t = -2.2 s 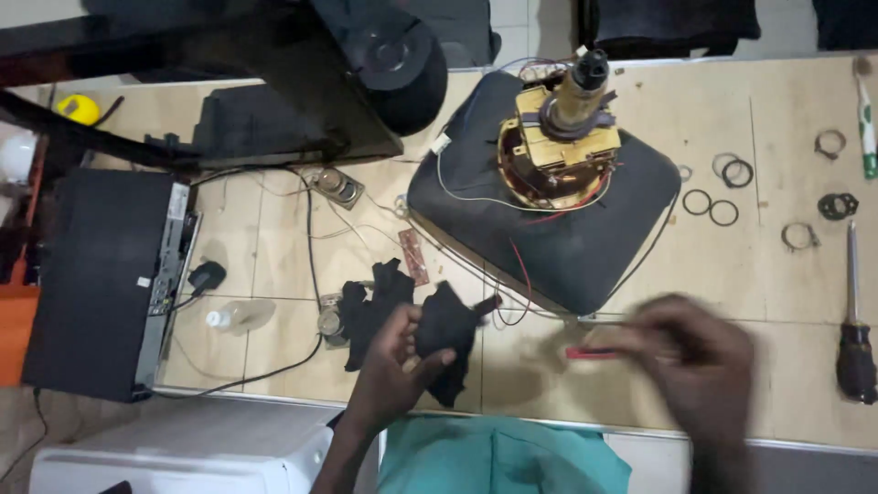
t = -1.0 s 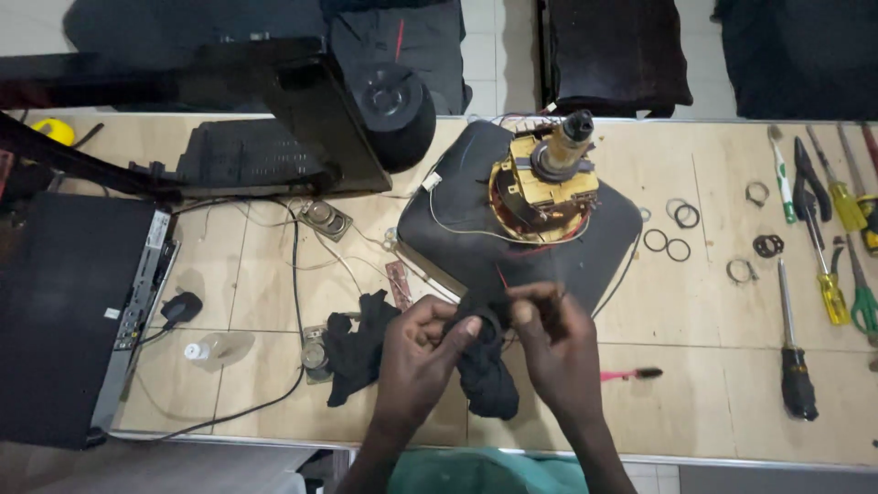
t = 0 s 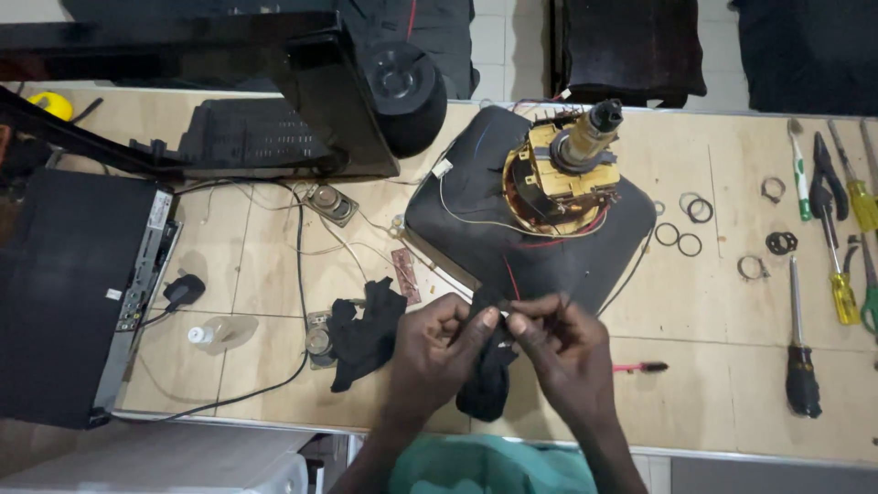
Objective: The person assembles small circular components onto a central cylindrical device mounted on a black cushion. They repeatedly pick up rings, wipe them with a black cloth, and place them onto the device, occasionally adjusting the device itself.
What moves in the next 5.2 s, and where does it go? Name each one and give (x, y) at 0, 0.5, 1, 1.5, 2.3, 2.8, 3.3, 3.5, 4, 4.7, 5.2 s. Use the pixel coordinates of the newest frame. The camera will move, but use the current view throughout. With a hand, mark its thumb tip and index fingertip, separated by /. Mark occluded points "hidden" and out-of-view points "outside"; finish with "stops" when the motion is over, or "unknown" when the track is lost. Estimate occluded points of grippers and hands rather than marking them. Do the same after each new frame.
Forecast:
black cloth: (487, 362) (478, 350) (488, 349) (505, 365) (526, 393) (512, 358) (516, 352) (525, 347) (519, 311) (533, 310) (526, 316)
dark tabbed ring: (502, 327) (486, 317) (498, 309) (525, 327) (551, 289) (534, 326) (497, 323) (456, 312) hidden hidden hidden
thin flat black strip: hidden (559, 297) (554, 303) (539, 315) (519, 331) (558, 329) (599, 327) (625, 337) hidden hidden hidden
left hand: (490, 317)/(468, 343) (474, 297)/(457, 322) (488, 303)/(470, 328) (510, 329)/(497, 346) (528, 363)/(517, 377) (521, 336)/(523, 332) (481, 312)/(496, 308) (455, 302)/(466, 272) (491, 329)/(494, 288) (485, 319)/(487, 276) (499, 317)/(494, 269)
right hand: (512, 321)/(512, 314) (511, 315)/(509, 309) (508, 322)/(504, 310) (532, 296)/(540, 293) (571, 292)/(573, 295) (556, 346)/(556, 332) (547, 345)/(547, 345) (564, 352)/(563, 348) (499, 304)/(506, 277) (516, 297)/(515, 284) (512, 301)/(516, 290)

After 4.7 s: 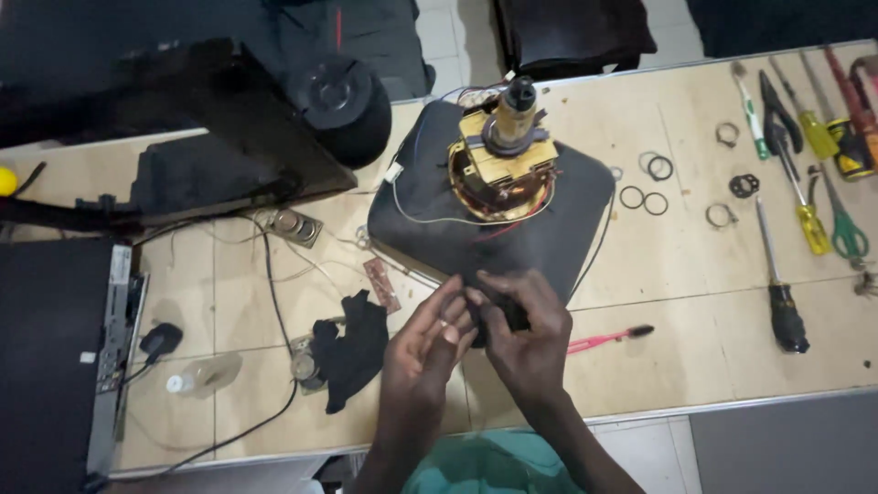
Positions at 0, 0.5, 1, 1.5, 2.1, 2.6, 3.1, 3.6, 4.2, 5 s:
black cloth: (498, 309) (487, 316) (515, 305) (513, 316) (501, 338) (507, 328) (497, 316) (496, 339) (495, 332) (496, 328)
dark tabbed ring: hidden hidden (464, 308) (479, 311) (487, 295) (484, 269) (480, 232) (474, 178) (505, 122) (511, 132)
thin flat black strip: hidden hidden (598, 289) (543, 285) hidden hidden (515, 360) (514, 371) (512, 358) (509, 350)
left hand: (450, 326)/(450, 281) (462, 323)/(455, 274) (462, 318)/(461, 284) (474, 321)/(480, 292) (474, 312)/(482, 276) (475, 315)/(487, 272) (478, 311)/(503, 277) (451, 151)/(462, 135) (491, 130)/(488, 91) (544, 154)/(516, 63)
right hand: (480, 299)/(476, 286) (476, 304)/(477, 292) (530, 296)/(532, 287) (502, 308)/(505, 295) (512, 294)/(512, 296) (498, 316)/(493, 309) (509, 320)/(495, 305) (520, 358)/(499, 347) (520, 351)/(501, 336) (517, 345)/(498, 331)

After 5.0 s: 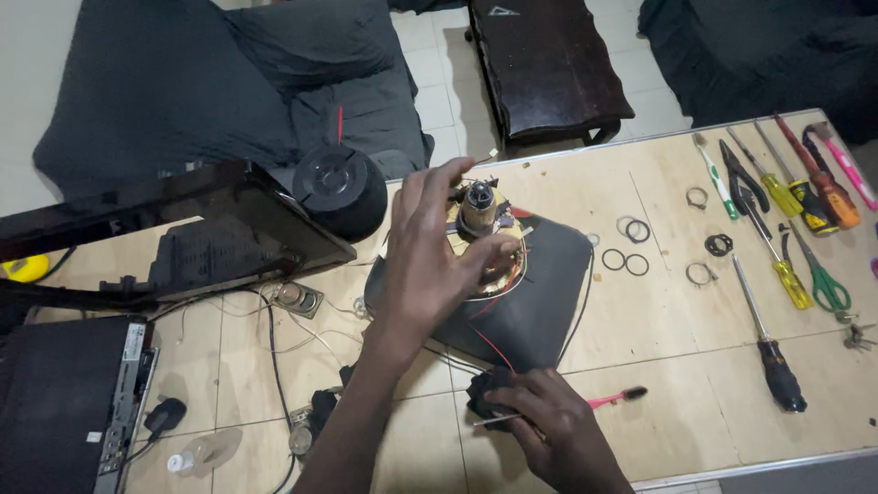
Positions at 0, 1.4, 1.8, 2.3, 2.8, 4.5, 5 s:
black cloth: (490, 392) (496, 420) (496, 420) (496, 420) (496, 420) hidden hidden
thin black ring: (613, 259) (613, 259) (613, 259) (613, 259) (612, 265) (591, 312) (591, 312)
thick black tabbed ring bunch: (718, 244) (718, 244) (718, 244) (718, 244) (718, 244) (728, 250) (634, 304)
thin flat black strip: (497, 419) hidden (546, 169) (696, 198) hidden hidden hidden
left hand: (507, 240)/(475, 168) (512, 232)/(466, 200) (512, 235)/(467, 202) (514, 236)/(469, 190) (394, 339)/(381, 324) unknown
right hand: (504, 412)/(486, 399) (545, 196)/(531, 181) (511, 198)/(502, 187) (655, 227)/(654, 219) (619, 248)/(640, 240) (724, 255)/(743, 238) (637, 317)/(642, 288)

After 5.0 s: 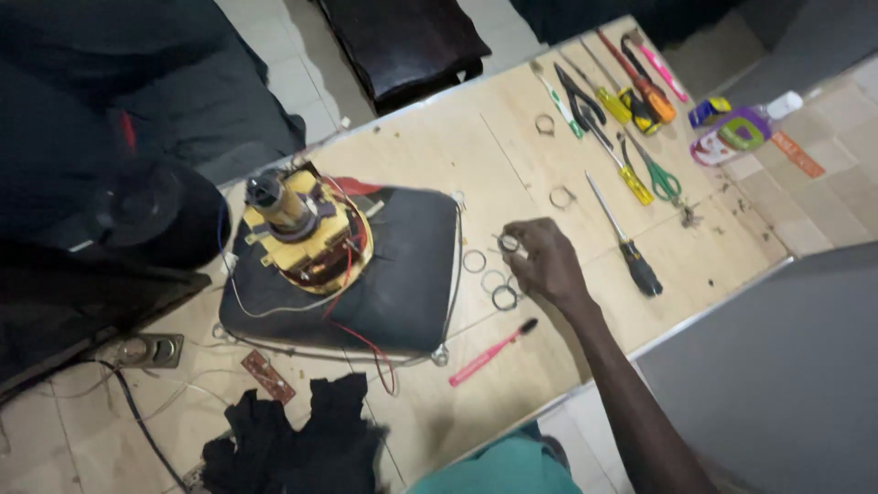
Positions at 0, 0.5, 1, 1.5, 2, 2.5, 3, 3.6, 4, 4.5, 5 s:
black cloth: hidden (330, 430) (320, 444) (288, 458) (348, 467) (293, 485) (292, 469) (325, 488) outside outside (294, 487)
purple-grey tabbed ring: (503, 298) (500, 292) hidden hidden hidden hidden hidden (363, 461) (366, 454) (370, 445) (379, 260)
right hand: (513, 255)/(511, 226) (506, 299)/(505, 296) (337, 446)/(343, 439) (332, 418)/(339, 417) (364, 432)/(368, 427) (308, 426)/(313, 420) (323, 448)/(320, 445) outside/(324, 461) outside/(343, 451) outside/(311, 469) (312, 362)/(302, 266)

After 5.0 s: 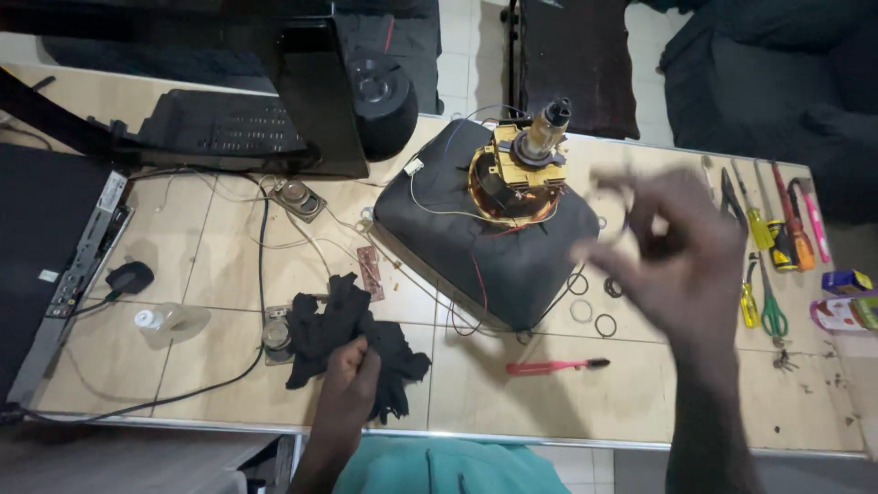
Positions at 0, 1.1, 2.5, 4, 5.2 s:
black cloth: (392, 365) (404, 356) (457, 343) (425, 349) (443, 344)
thin black ring: (578, 284) (581, 286) (479, 338) (450, 344) (467, 332)
left hand: (377, 352)/(381, 363) (403, 351)/(417, 332) (468, 350)/(463, 349) (423, 349)/(420, 354) (441, 349)/(439, 366)
right hand: (564, 252)/(593, 182) (604, 277)/(606, 273) (475, 344)/(487, 357) (455, 345)/(460, 348) (475, 337)/(471, 330)

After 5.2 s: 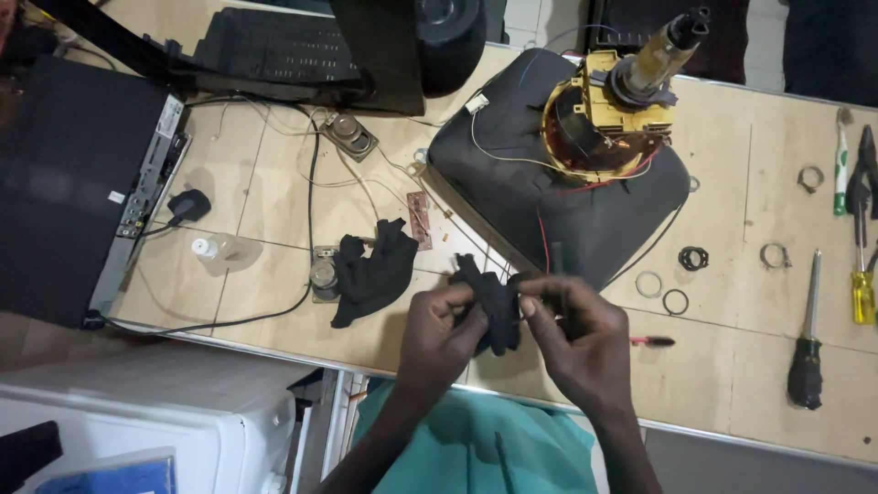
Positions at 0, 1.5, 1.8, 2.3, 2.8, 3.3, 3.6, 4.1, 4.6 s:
black cloth: (491, 305) (492, 301) (495, 314) (461, 315) (472, 307) (462, 312) (466, 311) (476, 307) (479, 312)
thin black ring: (517, 294) (519, 299) hidden hidden hidden (680, 62) (682, 62) (687, 53) (683, 48)
thin flat black strip: (557, 261) (554, 266) (618, 209) (803, 42) (800, 32) (796, 22) (795, 38) hidden hidden
left hand: (489, 310)/(485, 328) (494, 308)/(490, 331) (479, 318)/(471, 338) (448, 321)/(467, 329) (472, 306)/(488, 297) (456, 312)/(475, 301) (464, 308)/(482, 302) (474, 308)/(489, 295) (477, 308)/(493, 292)
right hand: (528, 302)/(524, 294) (523, 306)/(525, 305) (628, 241)/(622, 243) (765, 21)/(740, 15) (774, 182)/(809, 157) (674, 82)/(724, 9) (692, 72)/(720, 17) (705, 52)/(737, 14) (672, 75)/outside

